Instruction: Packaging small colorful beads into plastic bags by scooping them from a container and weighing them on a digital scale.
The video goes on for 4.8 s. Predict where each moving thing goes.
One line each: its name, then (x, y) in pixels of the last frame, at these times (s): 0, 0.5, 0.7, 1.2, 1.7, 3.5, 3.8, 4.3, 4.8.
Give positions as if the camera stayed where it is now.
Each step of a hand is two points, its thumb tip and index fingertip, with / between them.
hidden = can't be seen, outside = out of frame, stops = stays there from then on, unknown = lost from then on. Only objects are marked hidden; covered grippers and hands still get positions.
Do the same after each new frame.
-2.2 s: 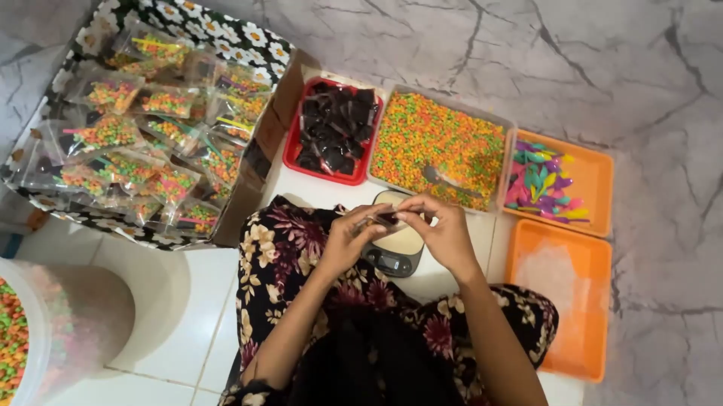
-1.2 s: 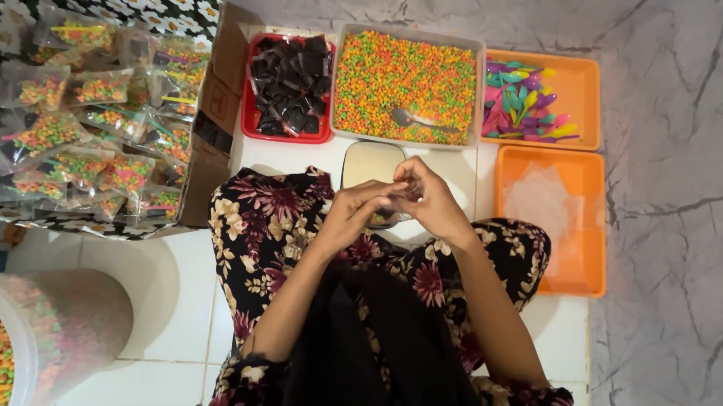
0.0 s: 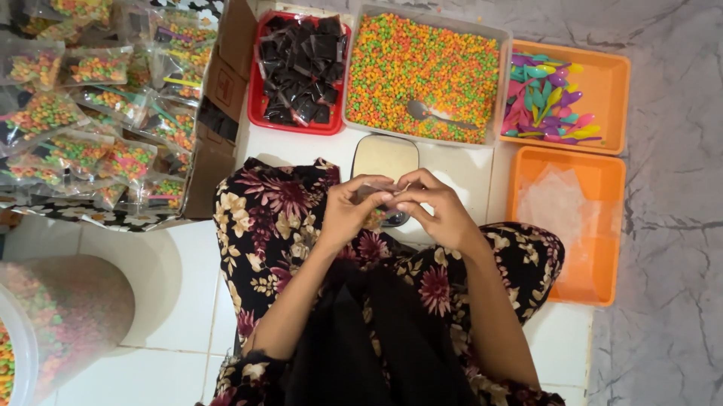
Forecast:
clear bag of colorful beads: (380, 208) (381, 213) (386, 214) (395, 217) (393, 212) (153, 29) (157, 24) stops
left hand: (395, 196)/(393, 179) (401, 210)/(397, 182) (406, 213)/(403, 189) (406, 205)/(403, 190) (403, 196)/(399, 185) (144, 66)/(113, 48) (303, 176)/(292, 160) (331, 196)/(325, 185) (351, 215)/(349, 201)
right hand: (398, 203)/(390, 202) (398, 213)/(385, 205) (408, 207)/(402, 192) (410, 202)/(423, 182) (409, 192)/(429, 167) (436, 196)/(440, 194) (426, 191)/(426, 185) (522, 178)/(521, 169) (592, 252)/(596, 246)

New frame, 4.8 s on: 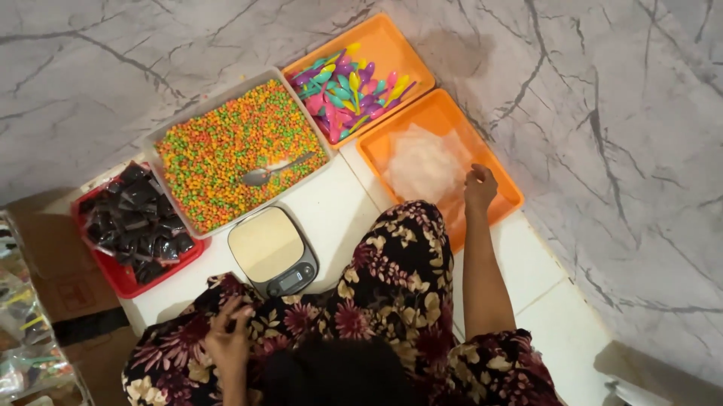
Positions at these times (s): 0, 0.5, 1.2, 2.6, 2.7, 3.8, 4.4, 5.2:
small clear plastic bag: (461, 192) (456, 162) (311, 253) (272, 315) (272, 315) (285, 303) (296, 298) (288, 284)
left hand: (248, 309)/(240, 298) (270, 294)/(272, 287) (286, 273)/(266, 231) (280, 295)/(230, 272) (281, 295)/(233, 273) (294, 319)/(287, 283) (286, 320)/(286, 284) (312, 303)/(306, 256)
right hand: (472, 172)/(472, 164) (468, 146)/(469, 139) (340, 230)/(337, 210) (279, 300)/(267, 293) (275, 300)/(261, 296) (284, 289)/(287, 286) (300, 291)/(306, 292) (303, 294)/(313, 290)

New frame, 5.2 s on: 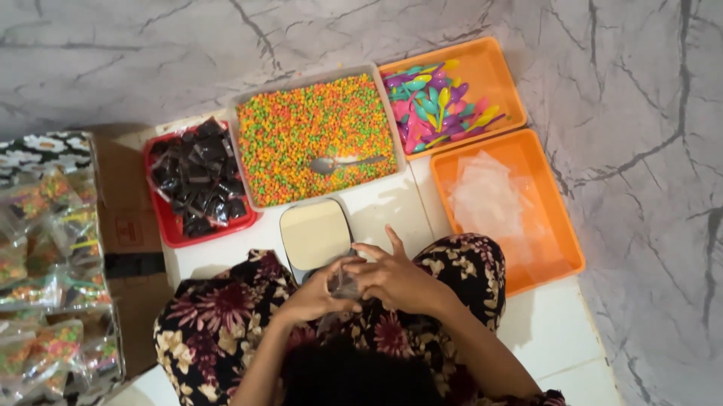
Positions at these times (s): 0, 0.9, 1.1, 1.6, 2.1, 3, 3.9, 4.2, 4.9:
small clear plastic bag: (345, 282) (378, 183) (379, 186) (369, 198) (329, 265) (293, 266) (271, 229) (259, 239) (297, 151)
small purple plastic spoon: hidden hidden hidden (424, 146) (336, 259) (294, 268) (272, 232) (258, 246) (256, 216)
metal spoon: (340, 164) (340, 164) (340, 164) (340, 164) (340, 164) (340, 164) (342, 148) (316, 156) (311, 121)
left hand: (365, 308)/(366, 258) (397, 203)/(376, 163) (398, 208)/(377, 165) (392, 219)/(371, 173) (357, 294)/(340, 234) (315, 270)/(294, 244) (297, 230)/(271, 211) (285, 243)/(254, 220) (314, 169)/(282, 134)
right hand: (358, 296)/(369, 295) (426, 139)/(424, 137) (423, 139)/(422, 140) (434, 142)/(443, 129) (349, 255)/(347, 249) (385, 189)/(382, 180) (363, 135)/(359, 133) (321, 153)/(317, 147) (332, 107)/(326, 76)

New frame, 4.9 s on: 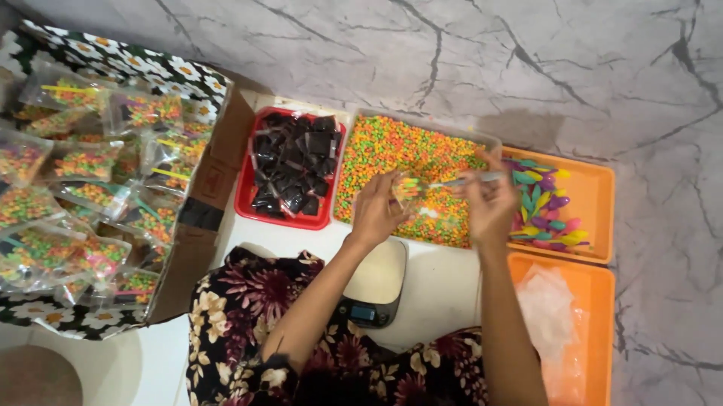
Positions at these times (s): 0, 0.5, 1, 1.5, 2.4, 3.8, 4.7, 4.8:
small clear plastic bag: (404, 194) (352, 212) (359, 223) (409, 191) (346, 208) (367, 178) (404, 181) (394, 179)
small purple plastic spoon: (343, 239) (356, 218) hidden hidden hidden hidden hidden hidden
metal spoon: (446, 184) (461, 189) (430, 193) (455, 184) (413, 214) (421, 209) (437, 177) (457, 181)
left hand: (411, 218)/(400, 172) (380, 229)/(351, 186) (387, 246)/(361, 199) (419, 209)/(406, 162) (370, 234)/(348, 180) (382, 188)/(372, 151) (424, 202)/(410, 149) (416, 199)/(394, 154)
right hand: (469, 180)/(482, 152) (486, 202)/(480, 191) (448, 195)/(447, 187) (487, 176)/(490, 160) (431, 208)/(430, 201) (436, 208)/(434, 202) (464, 205)/(451, 191) (499, 216)/(492, 205)

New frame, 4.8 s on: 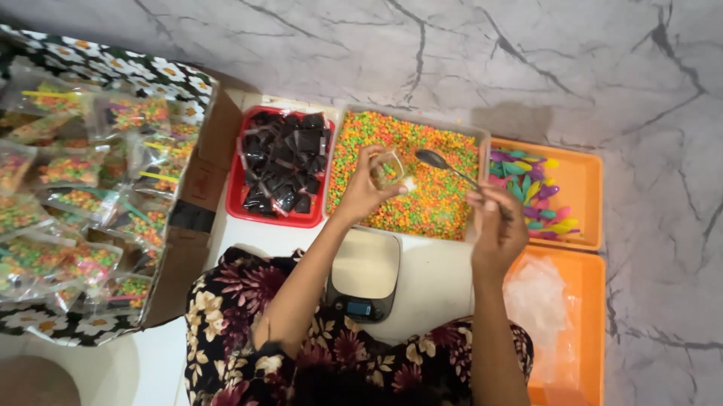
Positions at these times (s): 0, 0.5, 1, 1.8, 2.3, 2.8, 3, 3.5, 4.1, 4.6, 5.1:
small clear plastic bag: (387, 170) (361, 236) (377, 288) (374, 267) (374, 267) (374, 267) (374, 267) (373, 265) (353, 271) (361, 229) (342, 194)
small purple plastic spoon: hidden (361, 246) (374, 297) (368, 268) (368, 268) (368, 268) (368, 268) (367, 268) (350, 274) (358, 235) hidden
metal spoon: (450, 169) (429, 207) stops
left hand: (411, 189)/(387, 146) (354, 223)/(357, 199) (316, 273)/(314, 259) (311, 300)/(312, 272) (310, 289)/(306, 266) (314, 289)/(314, 266) (314, 289)/(316, 267) (314, 278)/(317, 259) (323, 276)/(321, 255) (301, 258)/(298, 239) (260, 190)/(258, 178)
right hand: (492, 202)/(485, 191) (464, 238)/(501, 218) (406, 278)/(411, 271) (423, 271)/(431, 258) (441, 275)/(446, 264) (434, 263)/(436, 252) (421, 256)/(422, 240) (411, 259)/(413, 251) (377, 264)/(384, 257) (382, 227)/(381, 211) (359, 197)/(357, 193)

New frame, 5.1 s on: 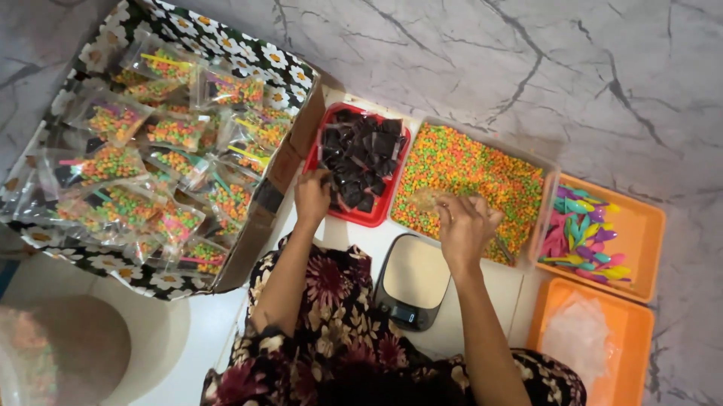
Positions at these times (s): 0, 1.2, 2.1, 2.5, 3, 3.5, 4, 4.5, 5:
small clear plastic bag: (433, 202) (411, 221) (488, 354) (487, 353) (468, 355) (463, 372) (469, 384) (468, 383) (469, 396)
small dark sachet: (325, 180) (404, 204) (474, 326) (472, 328) (456, 335) (451, 353) (455, 364) stops
left hand: (328, 183)/(329, 172) (393, 197)/(400, 191) (466, 331)/(468, 325) (467, 330)/(467, 326) (449, 325)/(451, 324) (435, 334)/(448, 316) (457, 351)/(464, 352) (469, 390)/(478, 361) (469, 373)/(473, 352)
right hand: (436, 207)/(437, 204) (406, 223)/(419, 215) (460, 329)/(490, 331) (459, 333)/(491, 337) (450, 343)/(475, 354) (449, 368)/(472, 383) (455, 368)/(458, 358) (462, 361)/(451, 356) (476, 369)/(473, 358)

